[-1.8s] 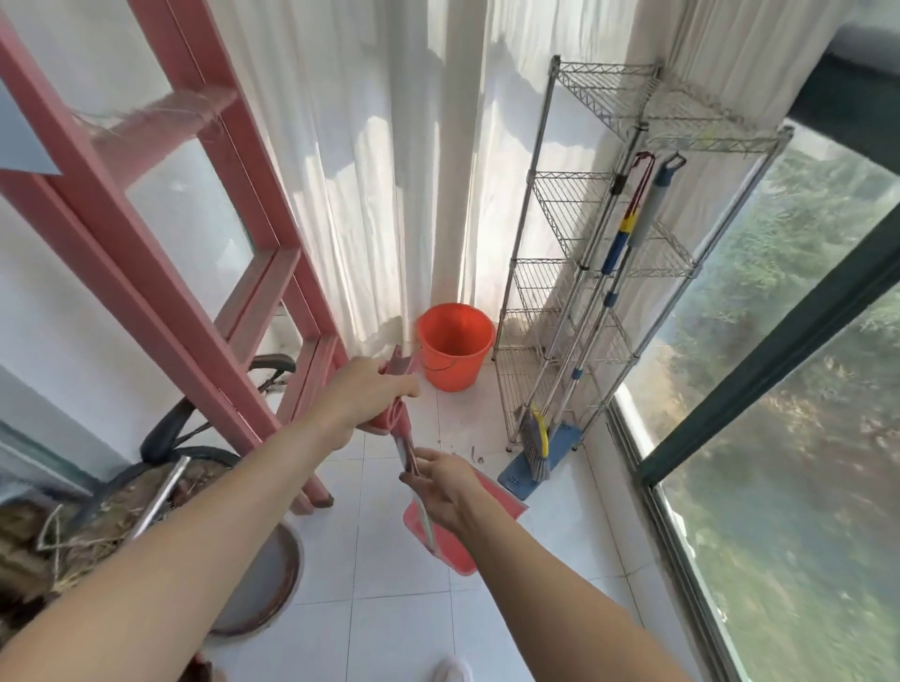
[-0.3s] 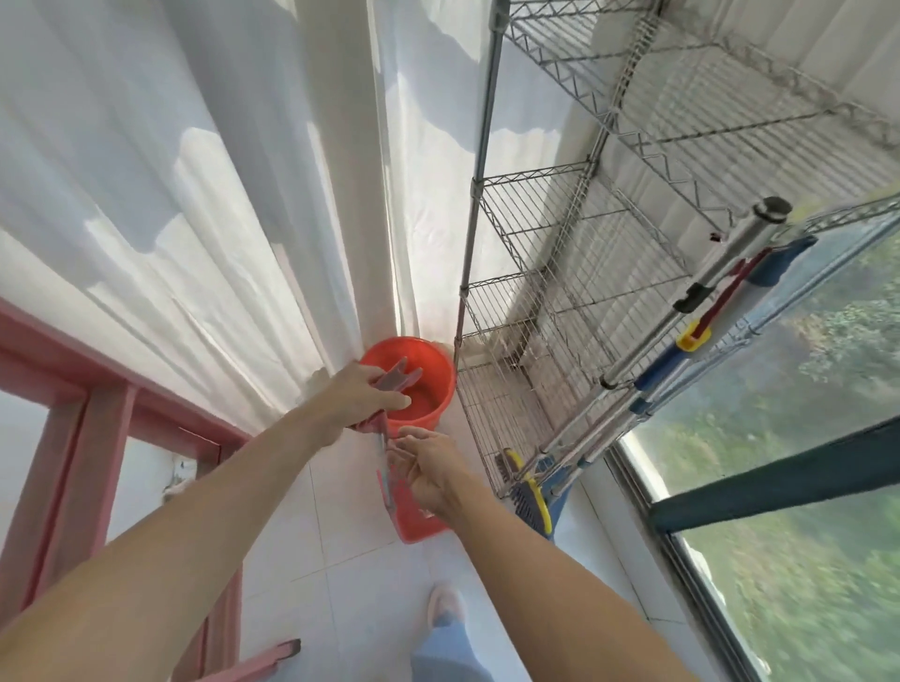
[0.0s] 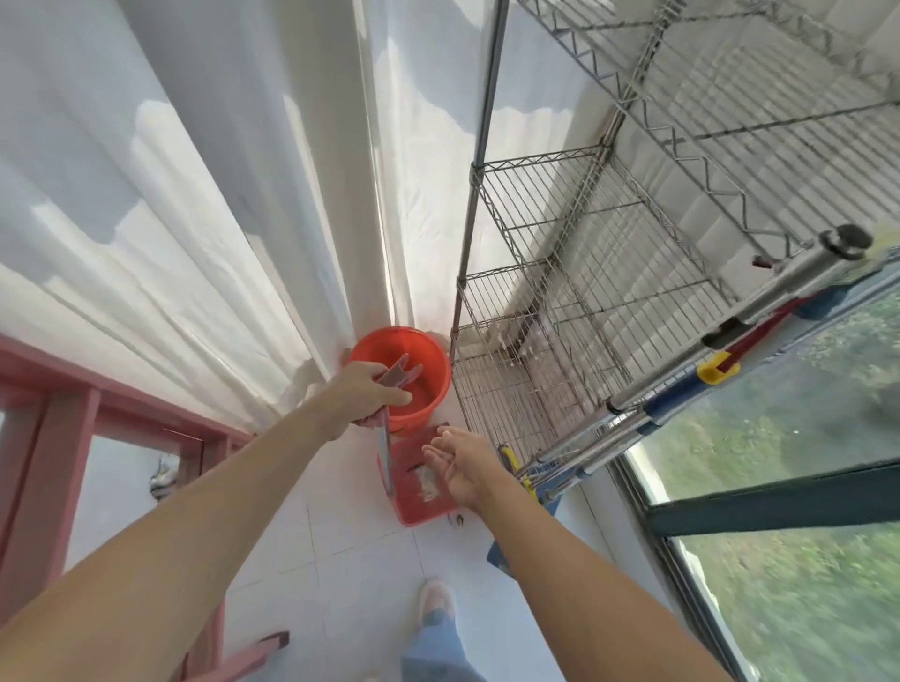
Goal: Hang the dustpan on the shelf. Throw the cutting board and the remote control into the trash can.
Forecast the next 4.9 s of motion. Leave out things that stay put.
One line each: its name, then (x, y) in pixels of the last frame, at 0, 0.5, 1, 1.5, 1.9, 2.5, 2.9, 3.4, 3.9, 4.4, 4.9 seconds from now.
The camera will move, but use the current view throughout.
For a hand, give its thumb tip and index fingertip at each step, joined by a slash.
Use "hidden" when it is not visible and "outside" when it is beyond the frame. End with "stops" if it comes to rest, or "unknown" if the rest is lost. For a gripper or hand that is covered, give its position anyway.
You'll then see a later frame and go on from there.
red long-handled dustpan: (412, 478) (422, 464) (420, 472) (394, 550) (394, 550) (394, 550) hidden hidden hidden hidden hidden
left hand: (408, 400)/(399, 392) (420, 399)/(414, 395) (409, 395)/(411, 382) (370, 450)/(376, 462) (465, 537)/(474, 537) outside outside unknown
right hand: (439, 441)/(432, 430) (452, 428)/(446, 425) (457, 439)/(452, 431) (467, 493)/(465, 476) (602, 609)/(573, 588) outside unknown

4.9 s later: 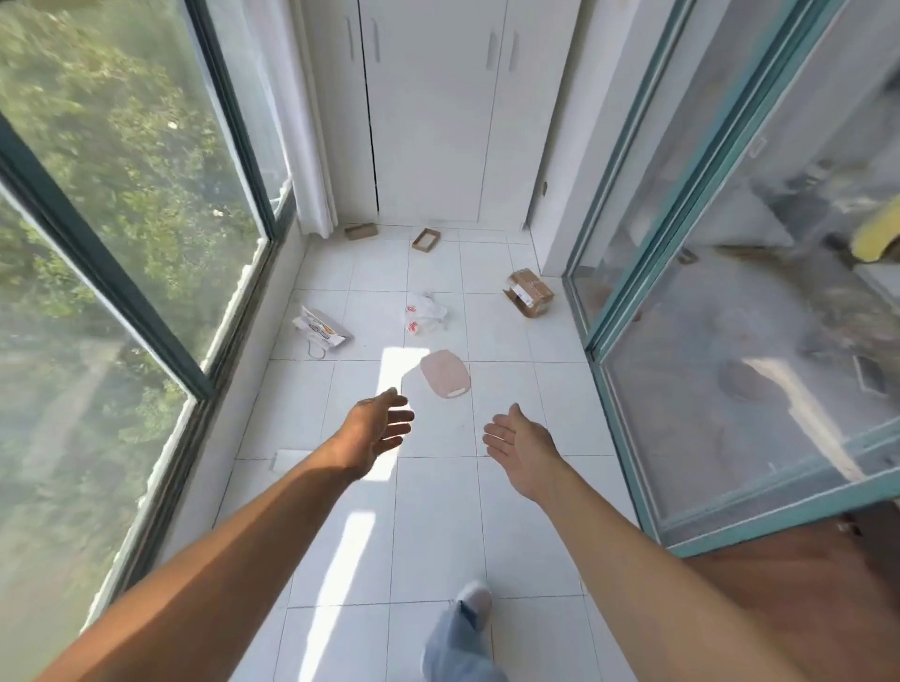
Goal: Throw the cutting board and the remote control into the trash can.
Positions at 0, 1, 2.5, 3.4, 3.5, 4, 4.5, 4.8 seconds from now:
pink cutting board: (444, 374) (444, 374) (444, 374) (444, 374) (444, 374) (473, 421) (475, 441) (473, 445)
flat white remote control: hidden (507, 438) (507, 438) (490, 440) (491, 442) (493, 442) (497, 463) (497, 463)
left hand: (393, 392)/(409, 404) (503, 327)/(509, 338) (498, 440)/(508, 422) (465, 404)/(466, 395) (458, 404)/(457, 393) (449, 430)/(458, 429) (462, 432)/(459, 413) (458, 435)/(452, 418)
right hand: (509, 406)/(487, 423) (580, 364)/(563, 373) (511, 461)/(508, 459) (492, 441)/(491, 445) (492, 444)/(491, 448) (492, 444)/(489, 442) (496, 464)/(494, 460) (496, 464)/(493, 461)

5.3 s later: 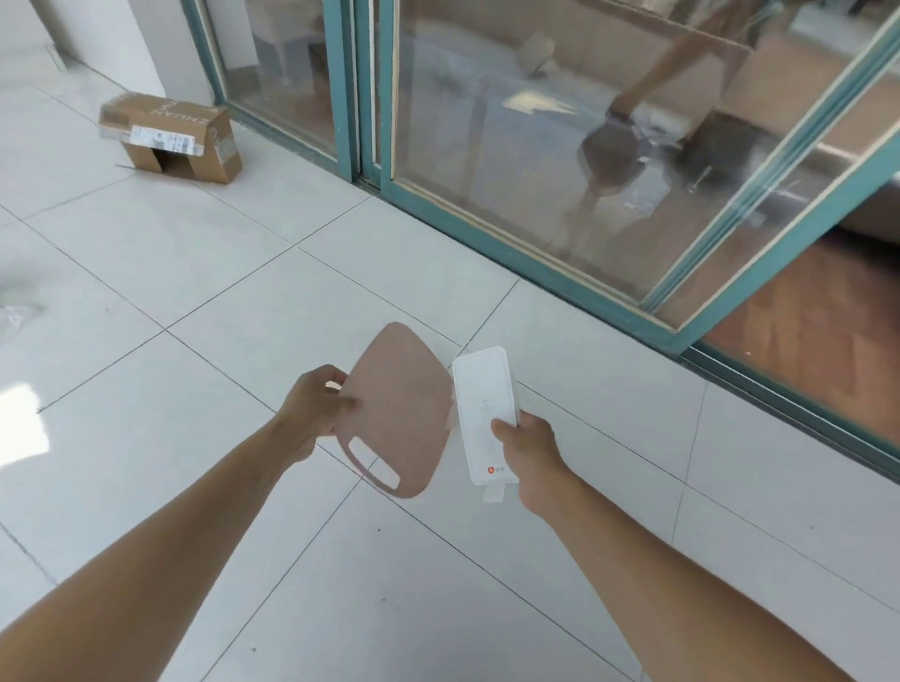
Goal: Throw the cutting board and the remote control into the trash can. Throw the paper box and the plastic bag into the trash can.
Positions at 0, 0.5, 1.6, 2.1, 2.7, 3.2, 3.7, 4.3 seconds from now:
pink cutting board: (395, 408) (656, 357) outside outside outside outside outside hidden
flat white remote control: (487, 416) (768, 391) outside hidden hidden hidden hidden hidden
left hand: (350, 407)/(354, 393) (634, 358)/(633, 339) outside outside outside outside outside outside/(898, 401)
right hand: (500, 430)/(484, 422) (840, 416)/(820, 403) outside outside outside outside outside outside

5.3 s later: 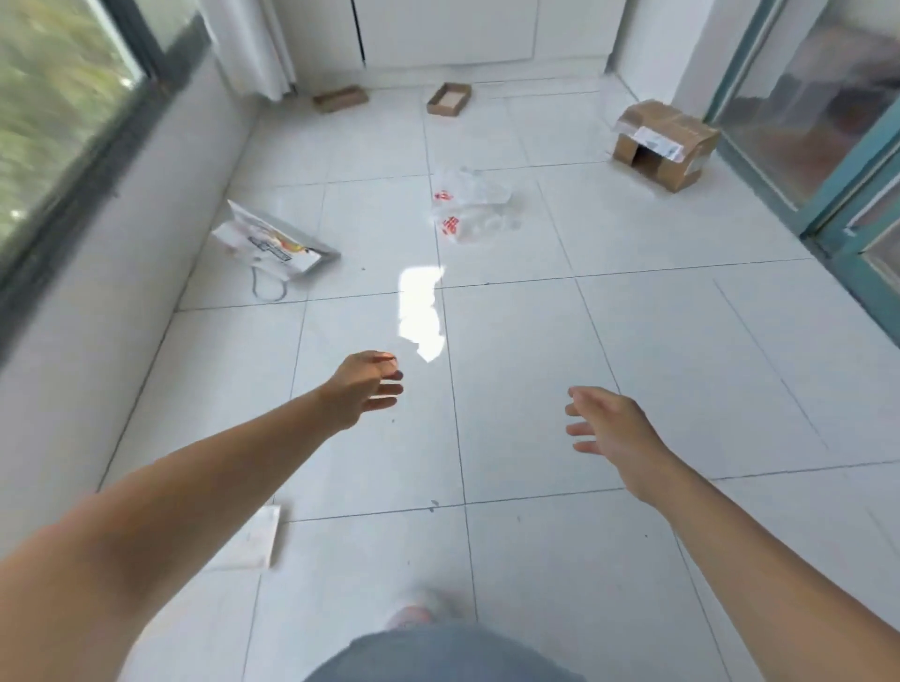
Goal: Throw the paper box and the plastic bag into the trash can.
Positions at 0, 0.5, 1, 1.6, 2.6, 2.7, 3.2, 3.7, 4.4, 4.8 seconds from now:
shallow white paper box: (242, 540) (242, 540) (289, 479) (468, 369) (633, 277) (614, 281) (547, 270) (535, 267) (564, 314) (592, 313)
white plastic bag with red print: (472, 205) (472, 205) (472, 205) (472, 205) (472, 205) (472, 205) (472, 205) (472, 205) (496, 291) (509, 311)
left hand: (397, 365)/(400, 363) (240, 522)/(254, 494) (303, 436)/(301, 442) (488, 336)/(487, 337) (525, 252)/(521, 251) (499, 260)/(496, 259) (467, 232)/(465, 223) (464, 241)/(462, 232) (485, 277)/(466, 266) (468, 291)/(518, 285)
right hand: (577, 394)/(564, 397) (406, 419)/(400, 421) (424, 418)/(415, 424) (510, 369)/(497, 365) (664, 301)/(665, 292) (647, 307)/(646, 293) (569, 284)/(563, 272) (554, 274)/(551, 264) (586, 323)/(581, 313) (607, 329)/(603, 318)

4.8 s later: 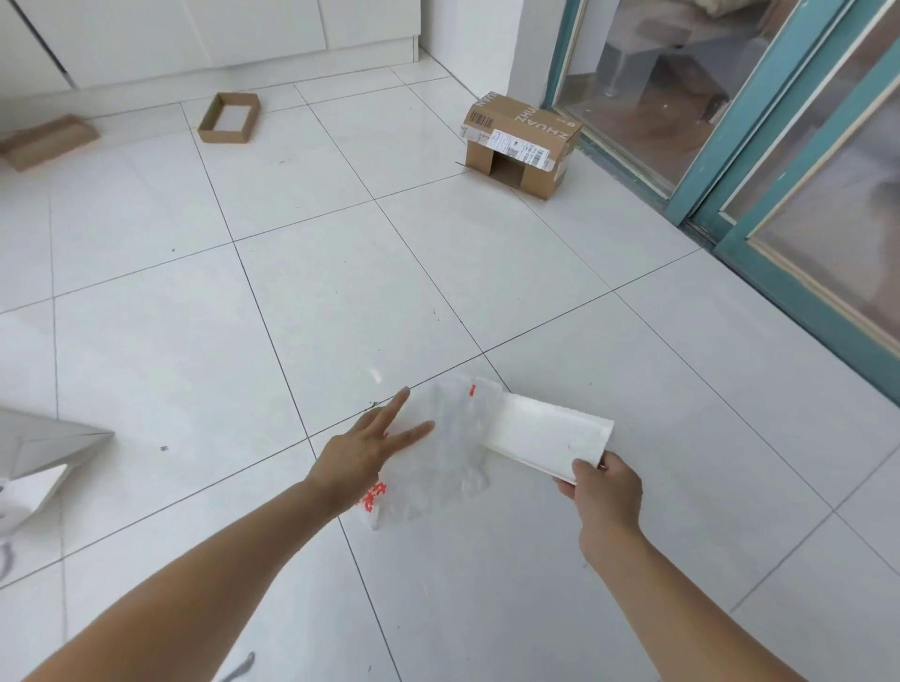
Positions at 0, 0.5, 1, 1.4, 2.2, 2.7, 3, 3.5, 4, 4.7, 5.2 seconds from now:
shallow white paper box: (546, 435) (513, 460) (622, 456) outside hidden hidden hidden hidden hidden hidden hidden
white plastic bag with red print: (426, 450) (416, 461) (495, 423) (783, 459) hidden hidden hidden hidden hidden hidden hidden
left hand: (358, 450)/(430, 419) (412, 436)/(400, 403) (477, 422)/(478, 399) (832, 471)/(812, 426) unknown
right hand: (582, 469)/(570, 452) (560, 487)/(543, 479) (667, 500)/(653, 479) outside unknown

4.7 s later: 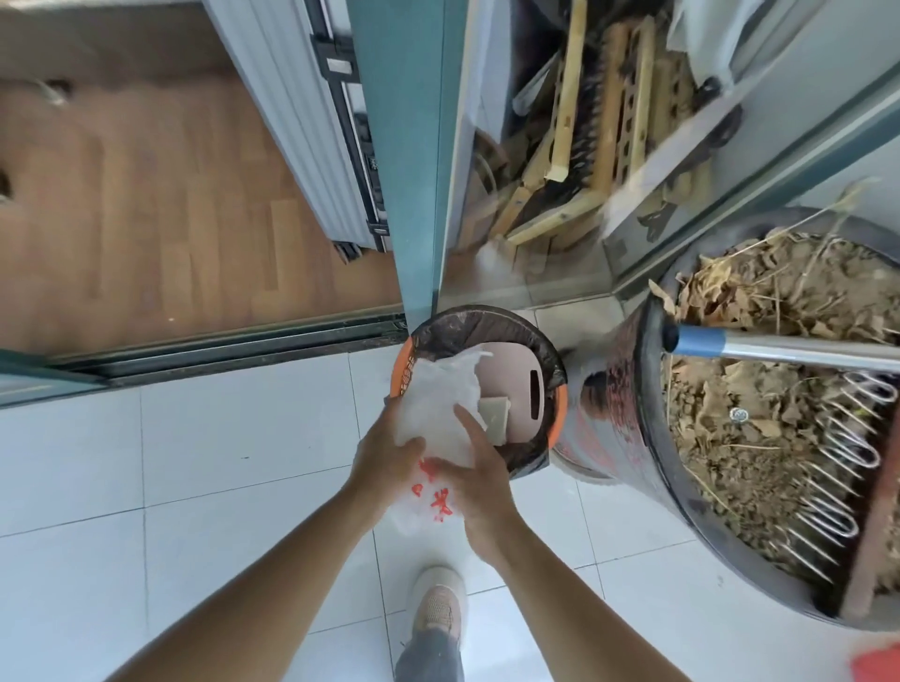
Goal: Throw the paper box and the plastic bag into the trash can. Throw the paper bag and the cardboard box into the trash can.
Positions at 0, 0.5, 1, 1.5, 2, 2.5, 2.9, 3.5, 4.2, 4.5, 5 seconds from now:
white plastic bag with red print: (436, 433) (476, 401) (435, 392) (435, 392) hidden hidden hidden hidden hidden hidden hidden
left hand: (418, 438)/(415, 392) (364, 446)/(347, 418) (302, 449)/(298, 426) outside unknown
right hand: (425, 465)/(445, 410) (482, 426)/(473, 409) (443, 421)/(432, 398) outside unknown

